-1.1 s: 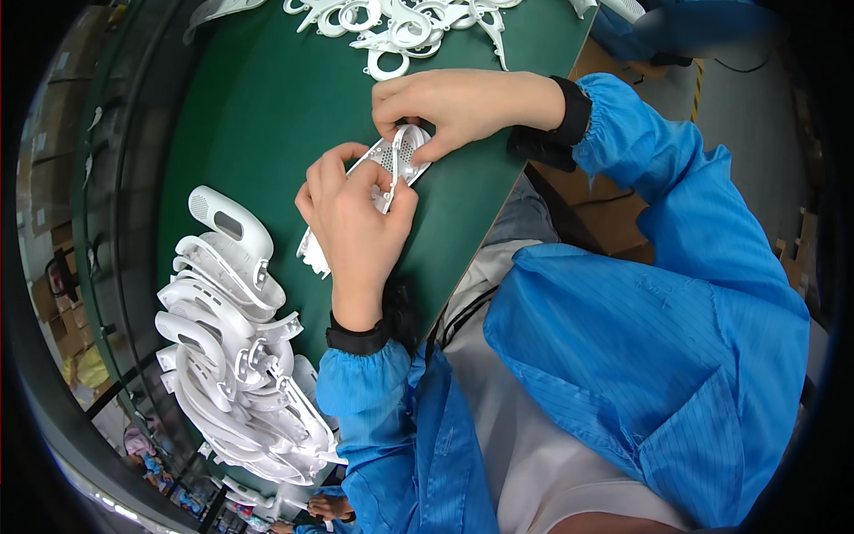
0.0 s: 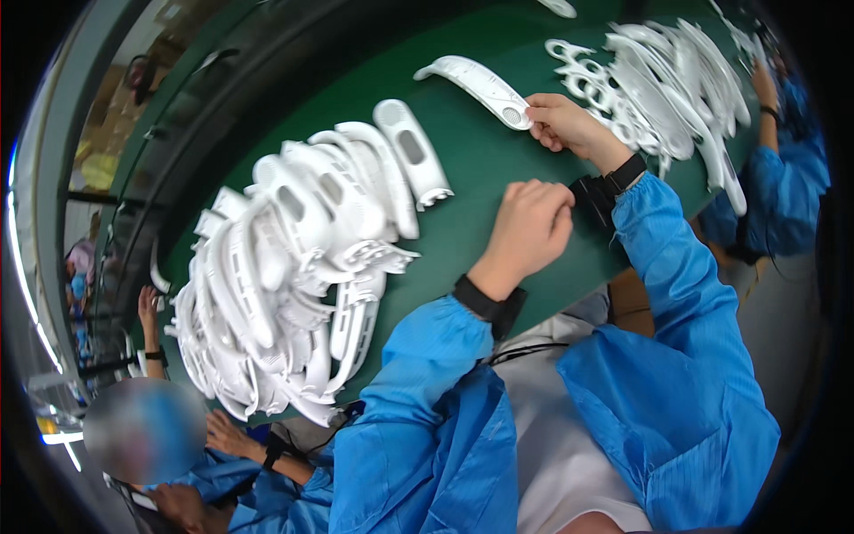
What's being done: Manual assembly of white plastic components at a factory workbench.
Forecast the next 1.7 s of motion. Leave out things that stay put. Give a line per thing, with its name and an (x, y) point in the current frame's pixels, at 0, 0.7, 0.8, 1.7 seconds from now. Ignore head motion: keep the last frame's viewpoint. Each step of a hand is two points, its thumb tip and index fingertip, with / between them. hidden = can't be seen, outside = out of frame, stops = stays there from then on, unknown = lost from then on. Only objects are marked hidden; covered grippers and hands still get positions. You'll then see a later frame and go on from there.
curved white plastic housing with ring insert: (478, 88) (443, 34) stops
left hand: (563, 212)/(564, 205) (541, 198)/(543, 197) (540, 198)/(544, 196) (659, 302)/(667, 296)
right hand: (524, 116)/(516, 112) (480, 101)/(476, 105) (487, 101)/(487, 107) (634, 259)/(629, 257)

